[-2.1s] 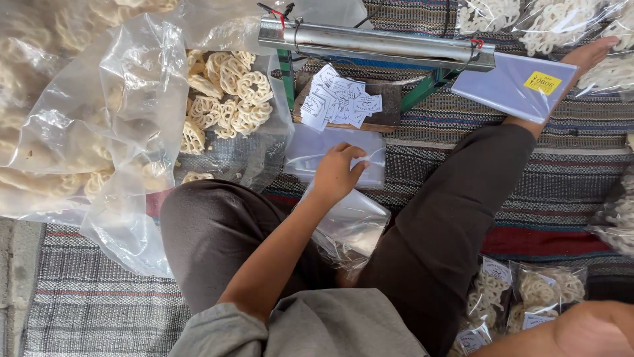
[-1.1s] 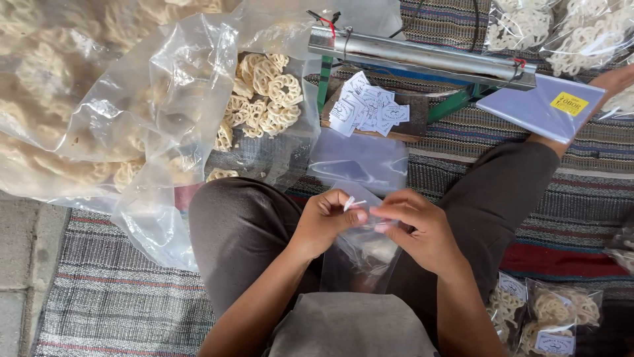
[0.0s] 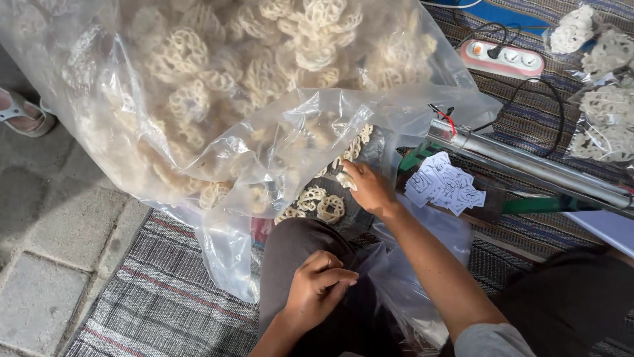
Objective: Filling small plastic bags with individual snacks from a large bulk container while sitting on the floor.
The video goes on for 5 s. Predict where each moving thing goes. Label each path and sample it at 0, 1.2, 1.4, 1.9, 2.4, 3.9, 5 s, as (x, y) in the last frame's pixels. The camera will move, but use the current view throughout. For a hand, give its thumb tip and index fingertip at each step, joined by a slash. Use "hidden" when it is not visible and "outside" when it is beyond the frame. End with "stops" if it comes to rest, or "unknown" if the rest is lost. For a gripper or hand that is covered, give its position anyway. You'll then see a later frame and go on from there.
small clear plastic bag: (374, 280) (453, 355) (446, 349) (453, 355) (433, 350) (358, 282) outside
cream lattice crackers: (348, 178) (463, 324) (448, 332) (444, 349) (431, 351) (359, 293) outside
cream lattice crackers: hidden hidden hidden hidden hidden (419, 240) outside
left hand: (352, 277)/(357, 279) (441, 337)/(452, 346) (452, 349)/(455, 353) outside/(474, 301) (403, 356)/(437, 331) (352, 309)/(351, 258) outside/(464, 326)
right hand: (354, 190)/(343, 159) (457, 329)/(452, 310) (449, 332)/(439, 312) (448, 355)/(431, 332) (451, 356)/(431, 339) (426, 255)/(431, 215) outside/(481, 341)

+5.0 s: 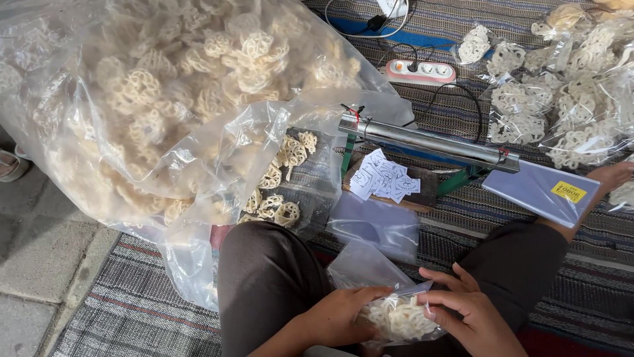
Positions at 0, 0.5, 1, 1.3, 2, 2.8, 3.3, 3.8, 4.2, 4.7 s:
small clear plastic bag: (398, 317) (394, 316) (390, 318) (384, 323) (389, 324) (399, 319) (390, 319) (383, 306) (387, 306) (393, 304)
cream lattice crackers: (384, 325) (380, 326) (374, 338) (371, 347) (372, 347) (379, 346) (374, 345) (368, 330) (379, 330) (389, 309)
cream lattice crackers: (404, 316) (398, 315) (397, 313) (393, 317) (395, 320) (398, 324) (393, 325) (388, 312) (389, 304) (395, 302)
left hand: (372, 334)/(392, 287) (367, 330)/(385, 286) (381, 336)/(395, 298) (387, 340)/(399, 306) (388, 335)/(396, 309) (382, 355)/(401, 317) (386, 328)/(400, 290) (388, 307)/(396, 285) (384, 304)/(388, 265) (386, 322)/(391, 266)
right hand: (428, 306)/(409, 299) (418, 313)/(404, 303) (416, 302)/(401, 290) (408, 305)/(393, 297) (405, 311)/(400, 304) (423, 301)/(406, 301) (410, 301)/(402, 314) (411, 290)/(396, 299) (436, 290)/(431, 256) (420, 295)/(415, 284)

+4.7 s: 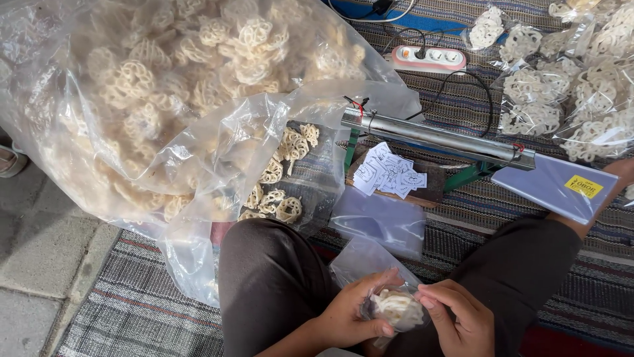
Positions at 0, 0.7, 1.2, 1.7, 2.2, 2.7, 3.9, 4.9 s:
small clear plastic bag: (396, 309) (392, 304) (401, 303) (399, 301) (403, 300) (399, 302) (395, 291) (360, 264)
cream lattice crackers: (392, 314) (389, 309) (398, 300) (397, 302) (401, 305) (397, 307) (392, 292) (354, 286)
cream lattice crackers: (398, 307) (392, 300) (401, 292) (400, 295) (404, 298) (400, 298) (394, 285) (360, 263)
left hand: (389, 329)/(395, 269) (375, 326)/(389, 266) (379, 297)/(384, 294) (377, 293)/(385, 283) (389, 287)/(395, 286) (383, 292)/(390, 288) (374, 283)/(378, 268) (353, 262)/(357, 236)
right hand: (425, 300)/(420, 288) (424, 301)/(420, 294) (430, 306)/(426, 297) (430, 305)/(426, 302) (434, 302)/(429, 300) (428, 303)/(425, 299) (429, 291)/(435, 268) (411, 190)/(403, 174)

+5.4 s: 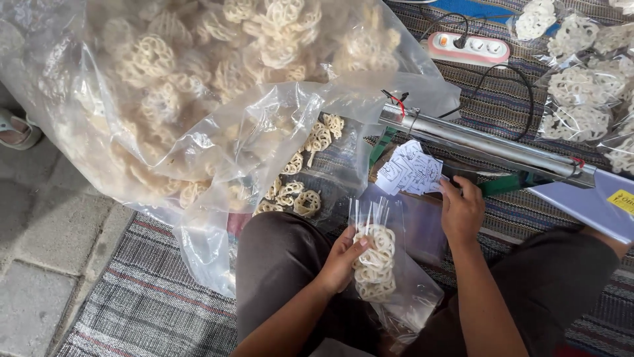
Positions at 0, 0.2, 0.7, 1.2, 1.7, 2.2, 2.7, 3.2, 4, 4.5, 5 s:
small clear plastic bag: (373, 253) (373, 254) (413, 296) (418, 305) (416, 310) (420, 315) (421, 308) (429, 330) (467, 308) (438, 279) (457, 305)
cream lattice crackers: (374, 280) (376, 281) (407, 302) (410, 306) (413, 311) (415, 314) (419, 306) (431, 332) (461, 307) (433, 279) (453, 289)
cream lattice crackers: (374, 246) (372, 245) (408, 293) (415, 299) (418, 305) (420, 311) (422, 297) (433, 327) (463, 311) (434, 276) (458, 308)
white printed paper label: (440, 181) (447, 190) (469, 263) (430, 320) (406, 314) (405, 323) (402, 312) (424, 352) hidden hidden (439, 267)
left hand: (368, 240)/(371, 226) (361, 239)/(365, 243) (400, 323)/(409, 261) (398, 321)/(417, 279) (398, 324)/(419, 286) (401, 325)/(422, 287) (401, 324)/(416, 276) (410, 341)/(429, 301) (435, 303)/(433, 306) (417, 276)/(429, 272) (431, 320)/(434, 326)
right hand: (444, 189)/(443, 179) (444, 193)/(442, 180) (486, 267)/(493, 264) (442, 322)/(426, 313) (418, 321)/(414, 312) (415, 335)/(412, 320) (476, 334)/(463, 302) (447, 330)/(449, 312) (537, 327)/(531, 328) (474, 290)/(471, 283) outside

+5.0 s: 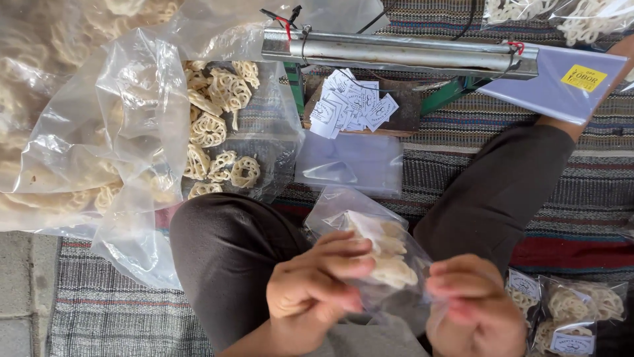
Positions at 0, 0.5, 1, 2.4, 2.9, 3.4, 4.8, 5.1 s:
small clear plastic bag: (388, 266) (377, 232) (383, 208) (416, 138) (417, 139) (383, 221) hidden hidden
cream lattice crackers: (382, 248) (372, 234) (375, 218) (405, 142) (405, 141) hidden hidden hidden
cream lattice crackers: (389, 269) (372, 227) (387, 198) (420, 113) (421, 112) hidden hidden hidden
white printed paper label: (365, 227) (373, 223) (379, 220) (413, 135) (413, 135) hidden hidden hidden
left hand: (349, 302)/(357, 305) (355, 242)/(362, 233) (356, 173)/(358, 169) (372, 85)/(371, 82) (372, 84)/(372, 83) (391, 199)/(389, 200) outside (307, 163)/(294, 141)
right hand: (451, 319)/(451, 307) (415, 234)/(413, 225) (434, 174)/(433, 177) (483, 87)/(474, 101) (484, 86)/(474, 101) (406, 199)/(413, 188) (367, 260)/outside (633, 272)/outside

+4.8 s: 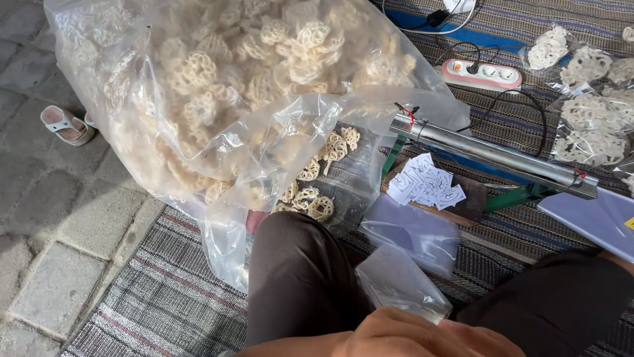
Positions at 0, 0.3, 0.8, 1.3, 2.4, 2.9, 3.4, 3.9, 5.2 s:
small clear plastic bag: hidden (414, 227) (404, 227) (430, 306) (323, 258) (312, 236) (304, 227) (319, 219) (366, 246)
cream lattice crackers: hidden hidden hidden hidden hidden hidden hidden (334, 174) (376, 222)
left hand: outside/(459, 352) (385, 207)/(377, 189) (398, 222)/(398, 226) (402, 231)/(440, 258) (310, 263)/(304, 264) (301, 249)/(295, 250) (296, 242)/(289, 243) (314, 229)/(311, 228) (364, 246)/(361, 242)
right hand: (471, 231)/(554, 270) outside (531, 318)/(486, 288) (444, 269)/(465, 240) (341, 232)/(331, 211) (300, 221)/(289, 220) (274, 189)/(268, 201) (336, 184)/(324, 167) (383, 224)/(380, 211)

